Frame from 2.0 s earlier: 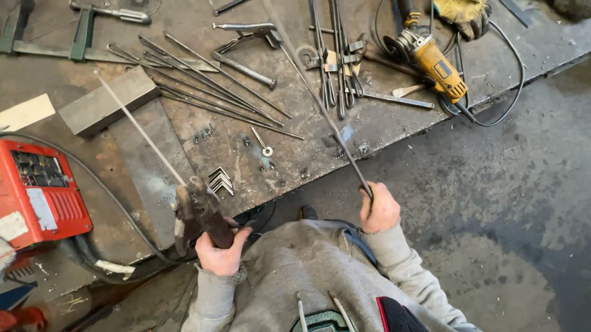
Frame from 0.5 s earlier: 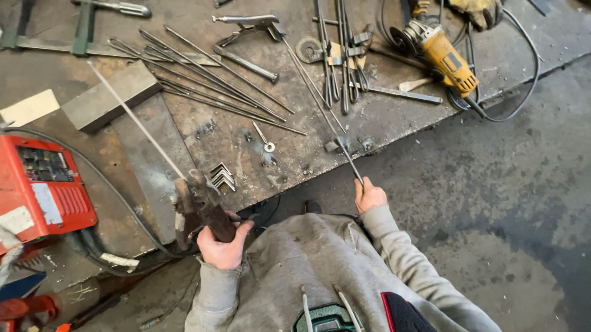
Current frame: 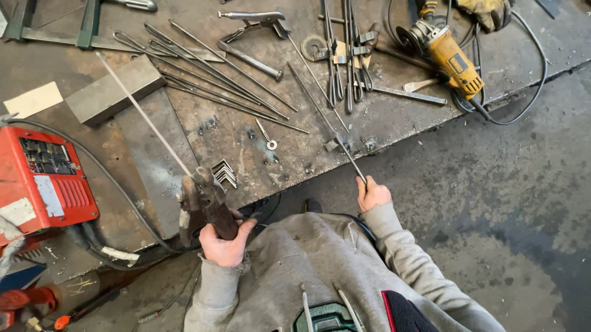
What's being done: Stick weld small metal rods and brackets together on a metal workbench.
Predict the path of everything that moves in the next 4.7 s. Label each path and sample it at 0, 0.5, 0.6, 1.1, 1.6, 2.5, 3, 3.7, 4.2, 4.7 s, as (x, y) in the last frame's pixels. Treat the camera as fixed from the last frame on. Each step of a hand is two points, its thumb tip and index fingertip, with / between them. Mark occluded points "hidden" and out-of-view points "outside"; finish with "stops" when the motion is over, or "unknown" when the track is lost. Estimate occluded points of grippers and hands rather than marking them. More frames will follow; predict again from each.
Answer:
electrode holder with welding rod: (209, 203) (211, 201) (215, 201) (251, 217) (237, 224) (242, 248) (294, 215) (309, 190) (321, 180) (316, 180)
looped steel rod with welded bracket: (329, 125) (342, 131) (347, 113) (325, 130) (312, 122) (326, 126) stops
steel eye bolt: (267, 136) (267, 136) (267, 136) (267, 136) (267, 136) (278, 135) (381, 129) (343, 122) (341, 126) (339, 128)
left hand: (252, 221)/(238, 218) (254, 220)/(240, 216) (256, 220)/(244, 219) (290, 227)/(283, 222) (282, 232)/(272, 230) (285, 241)/(274, 240) (322, 214)/(317, 212) (331, 186)/(323, 194) (341, 182)/(326, 186) (339, 184)/(326, 193)
right hand: (358, 179)/(365, 185) (360, 184)/(364, 191) (363, 184)/(362, 194) (343, 181)/(338, 198) (337, 181)/(333, 193) (274, 150)/(283, 141) (378, 132)/(382, 127) (341, 121)/(338, 115) (341, 124)/(339, 119) (342, 123)/(340, 120)

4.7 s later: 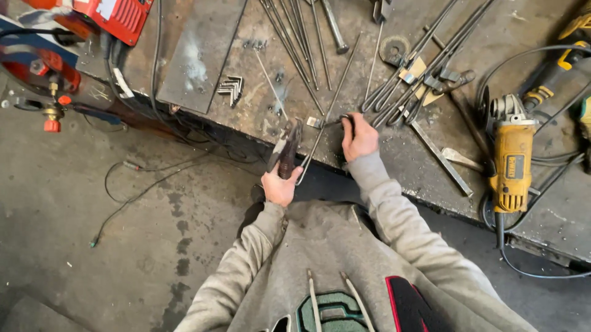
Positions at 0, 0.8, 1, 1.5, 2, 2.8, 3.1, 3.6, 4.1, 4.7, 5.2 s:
electrode holder with welding rod: (288, 148) (288, 149) (288, 148) (283, 148) (267, 141) (265, 144) (293, 145) (318, 161) (200, 142) (354, 155) (349, 145)
looped steel rod with welded bracket: (329, 111) (329, 111) (329, 111) (329, 111) (329, 111) (329, 111) (329, 111) (355, 112) (377, 67) stops
looped steel rod: (319, 33) (319, 33) (319, 33) (319, 33) (319, 33) (319, 33) (319, 33) (319, 33) (319, 33) (319, 33) (342, 18)
steel eye bolt: (338, 121) (339, 123) (339, 122) (336, 123) (345, 115) (350, 118) stops
left hand: (301, 169)/(288, 166) (301, 171)/(289, 167) (300, 172)/(289, 169) (300, 172)/(290, 172) (292, 166)/(287, 168) (291, 167)/(284, 170) (307, 166)/(295, 161) (323, 184)/(316, 160) (211, 161)/(206, 137) (242, 57)/(240, 57) outside
right hand: (346, 120)/(348, 116) (346, 121)/(348, 117) (349, 119)/(349, 114) (342, 121)/(343, 117) (357, 115)/(356, 110) (352, 124)/(350, 111) (332, 169)/(336, 164) (351, 181)/(347, 180) (284, 156)/(293, 148) (324, 168)/(326, 168) unknown

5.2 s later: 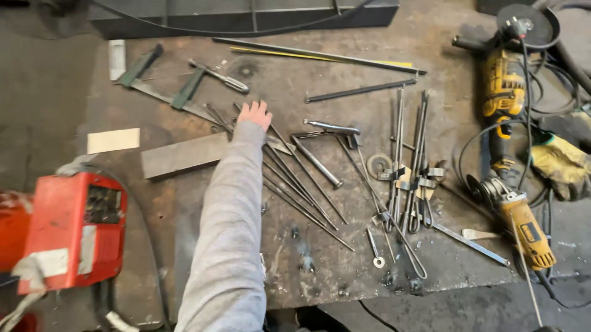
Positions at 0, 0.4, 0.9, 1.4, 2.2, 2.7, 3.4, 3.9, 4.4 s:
electrode holder with welding rod: (419, 308) (412, 302) (403, 295) (313, 286) (299, 250) (368, 297) outside (426, 331) (410, 328)
looped steel rod: (304, 166) (288, 176) (217, 230) (194, 228) (182, 237) (340, 187) (357, 199) (354, 199) (328, 197)
small steel angle bracket: hidden hidden hidden hidden hidden hidden (262, 250) (205, 254) (210, 258)
left hand: (267, 117)/(268, 111) (233, 153)/(235, 144) (210, 313)/(197, 311) outside/(190, 329) outside (312, 329)/(307, 311) (258, 252)/(261, 245) (198, 259)/(196, 259) (207, 263)/(200, 255)

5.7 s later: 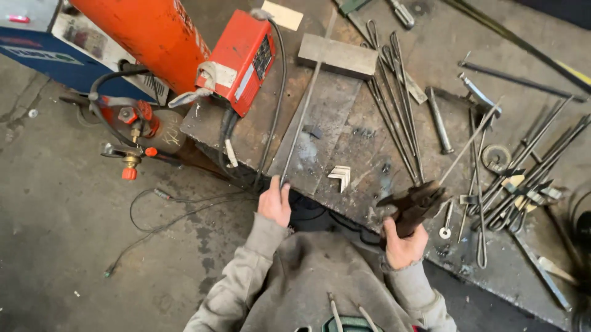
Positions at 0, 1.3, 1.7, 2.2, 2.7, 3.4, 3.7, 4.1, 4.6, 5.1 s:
electrode holder with welding rod: (416, 205) (398, 198) (390, 194) (374, 195) (370, 195) (359, 198) (358, 197) stops
looped steel rod: (306, 106) (324, 104) (323, 103) (324, 103) (325, 101) (327, 98) stops
left hand: (287, 184)/(280, 174) (299, 161)/(292, 161) (299, 161)/(293, 161) (300, 160)/(294, 160) stops
right hand: (387, 218)/(391, 219) (403, 217)/(399, 204) (393, 210)/(387, 201) (373, 207)/(371, 200) (369, 207)/(366, 206) (362, 202)/(356, 208) (363, 200)/(351, 206) (362, 199)/(350, 204) stops

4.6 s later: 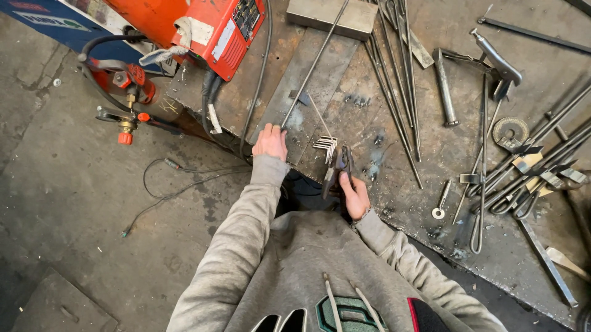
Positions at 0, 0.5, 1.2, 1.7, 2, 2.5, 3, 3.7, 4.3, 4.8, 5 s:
electrode holder with welding rod: (340, 172) (340, 171) (340, 169) (339, 169) (339, 168) (339, 168) (342, 168) (356, 171) (367, 174) (379, 177) (376, 179)
small steel angle bracket: (300, 97) (300, 97) (300, 97) (300, 97) (300, 97) (300, 97) (300, 97) (300, 97) (306, 99) (300, 100) (284, 92)
right hand: (343, 174)/(333, 183) (348, 172)/(336, 185) (348, 168)/(333, 181) (348, 168)/(332, 182) (346, 167)/(328, 178) (346, 166)/(330, 180) (351, 169)/(341, 169) (367, 164)/(348, 177) (380, 170)/(357, 174) (396, 172)/(366, 184) (395, 177)/(364, 186)

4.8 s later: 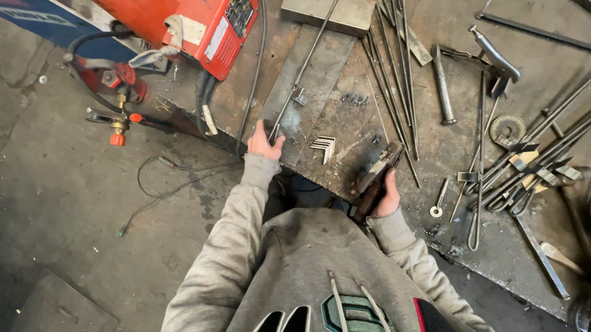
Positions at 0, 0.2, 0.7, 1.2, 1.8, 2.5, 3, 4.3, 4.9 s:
electrode holder with welding rod: (379, 175) (376, 177) (346, 181) (334, 183) (314, 174) (304, 174) stops
looped steel rod: (305, 67) (301, 66) (299, 67) (299, 68) (285, 55) stops
small steel angle bracket: (298, 96) (282, 87) (278, 91) (283, 88) (277, 81) (277, 81) hidden hidden hidden
left hand: (286, 139)/(269, 124) (278, 133)/(271, 126) (275, 130)/(269, 132) (278, 131)/(267, 130) (235, 98)/(239, 72) (251, 104)/(267, 59) (256, 108)/(275, 63) (276, 119)/(295, 85) (277, 117)/(296, 87)
right hand: (396, 170)/(366, 181) (395, 174)/(364, 184) (356, 181)/(335, 184) (344, 185)/(327, 195) (311, 180)/(315, 187) (296, 181)/(312, 182) stops

